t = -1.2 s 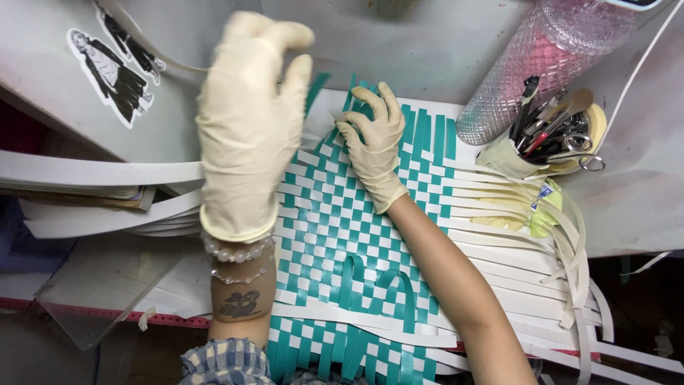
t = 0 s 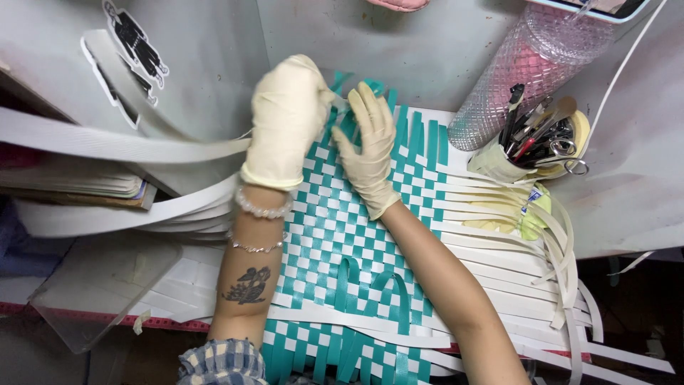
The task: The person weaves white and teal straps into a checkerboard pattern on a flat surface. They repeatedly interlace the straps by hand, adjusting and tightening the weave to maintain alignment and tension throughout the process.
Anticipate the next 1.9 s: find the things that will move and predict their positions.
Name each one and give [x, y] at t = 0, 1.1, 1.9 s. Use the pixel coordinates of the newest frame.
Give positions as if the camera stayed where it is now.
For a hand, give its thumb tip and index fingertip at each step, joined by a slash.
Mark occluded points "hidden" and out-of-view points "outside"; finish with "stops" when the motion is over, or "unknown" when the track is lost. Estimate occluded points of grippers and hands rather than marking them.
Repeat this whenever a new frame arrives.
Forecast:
white plastic strap: [203, 147] [246, 113] [282, 97]
teal plastic strap: [338, 86] [319, 92] [328, 98]
right hand: [336, 125]/[351, 99] [311, 140]/[328, 98] [366, 141]/[367, 121]

